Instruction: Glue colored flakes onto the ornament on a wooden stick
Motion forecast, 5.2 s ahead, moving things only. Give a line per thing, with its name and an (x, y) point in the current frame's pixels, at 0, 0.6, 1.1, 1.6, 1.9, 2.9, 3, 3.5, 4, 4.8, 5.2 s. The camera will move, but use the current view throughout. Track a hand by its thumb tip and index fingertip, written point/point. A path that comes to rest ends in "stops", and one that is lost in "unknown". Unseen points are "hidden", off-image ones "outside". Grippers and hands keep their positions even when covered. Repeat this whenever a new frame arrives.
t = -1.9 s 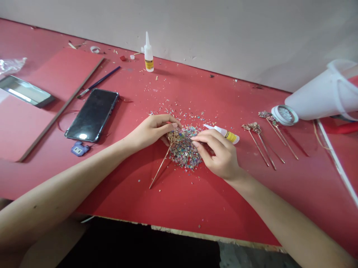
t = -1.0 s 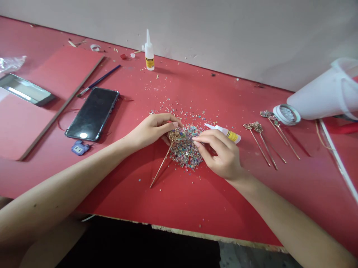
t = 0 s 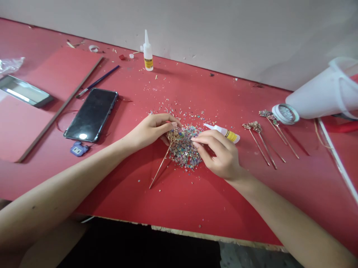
gold ornament on a stick: (164, 158) (165, 157) (167, 156) (171, 158) (173, 158) (194, 180) (195, 181) (192, 193) (187, 194) (183, 180) (178, 173)
metal tweezers: (196, 141) (196, 141) (202, 137) (205, 133) (211, 134) (224, 150) (226, 152) (231, 155) stops
left hand: (179, 125)/(183, 128) (178, 123)/(183, 128) (178, 123)/(184, 123) (173, 126)/(186, 122) (174, 128)/(189, 123) (199, 145)/(211, 138) (200, 145)/(212, 140) (199, 155)/(213, 150) (200, 160)/(213, 155) (196, 149)/(207, 142) (189, 139)/(201, 132)
right hand: (198, 146)/(193, 142) (198, 145)/(193, 142) (202, 141)/(199, 137) (205, 138)/(200, 133) (210, 139)/(206, 134) (226, 154)/(222, 149) (231, 156)/(225, 149) (219, 178)/(213, 171) (216, 181)/(203, 177) (228, 176)/(216, 170) (222, 175)/(210, 165)

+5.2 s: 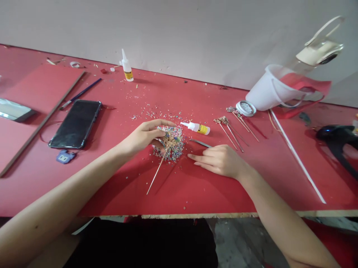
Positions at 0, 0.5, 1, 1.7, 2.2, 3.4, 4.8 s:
gold ornament on a stick: (161, 164) (161, 163) (162, 163) (162, 165) (161, 161) (156, 167) (157, 170)
white glue bottle with yellow label: (197, 128) (197, 128) (197, 128) (197, 128) (197, 124) (192, 132) (200, 129)
left hand: (167, 134)/(176, 128) (167, 133)/(176, 126) (167, 134)/(176, 128) (168, 136)/(177, 130) (165, 132)/(173, 127) (167, 137)/(175, 136) (169, 136)/(172, 138)
right hand: (200, 162)/(189, 156) (202, 159)/(193, 153) (206, 151)/(198, 146) (218, 131)/(218, 119) (202, 130)/(213, 109) (199, 140)/(211, 112) (207, 132)/(212, 114)

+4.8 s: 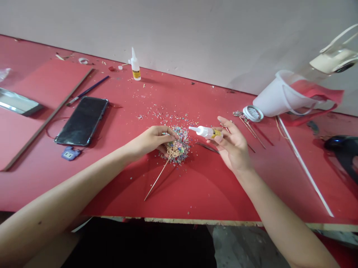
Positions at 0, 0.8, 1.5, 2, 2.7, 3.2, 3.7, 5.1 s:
gold ornament on a stick: (162, 172) (164, 172) (167, 175) (173, 182) (177, 182) stops
white glue bottle with yellow label: (208, 133) (208, 134) (209, 140) (208, 147) (207, 152) (207, 153) (209, 152) (210, 154)
left hand: (176, 138)/(178, 140) (178, 137)/(174, 143) (180, 141)/(182, 144) (181, 145)/(186, 146) stops
right hand: (215, 136)/(220, 118) (218, 135)/(216, 120) (219, 136)/(221, 120) (214, 152)/(233, 129) (209, 160)/(232, 140) (209, 159)/(227, 143) (210, 159)/(232, 144) (210, 161)/(234, 145)

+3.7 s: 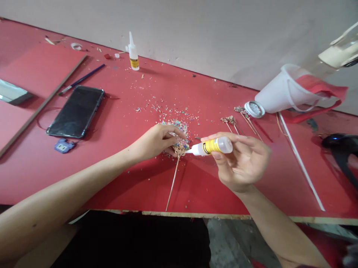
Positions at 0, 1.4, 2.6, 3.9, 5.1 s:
white glue bottle with yellow label: (210, 147) (211, 148) (212, 148) (225, 126) (209, 126)
right hand: (210, 154)/(235, 138) (210, 156)/(238, 139) (212, 156)/(239, 141) (236, 127)/(253, 111) (245, 126)/(202, 133)

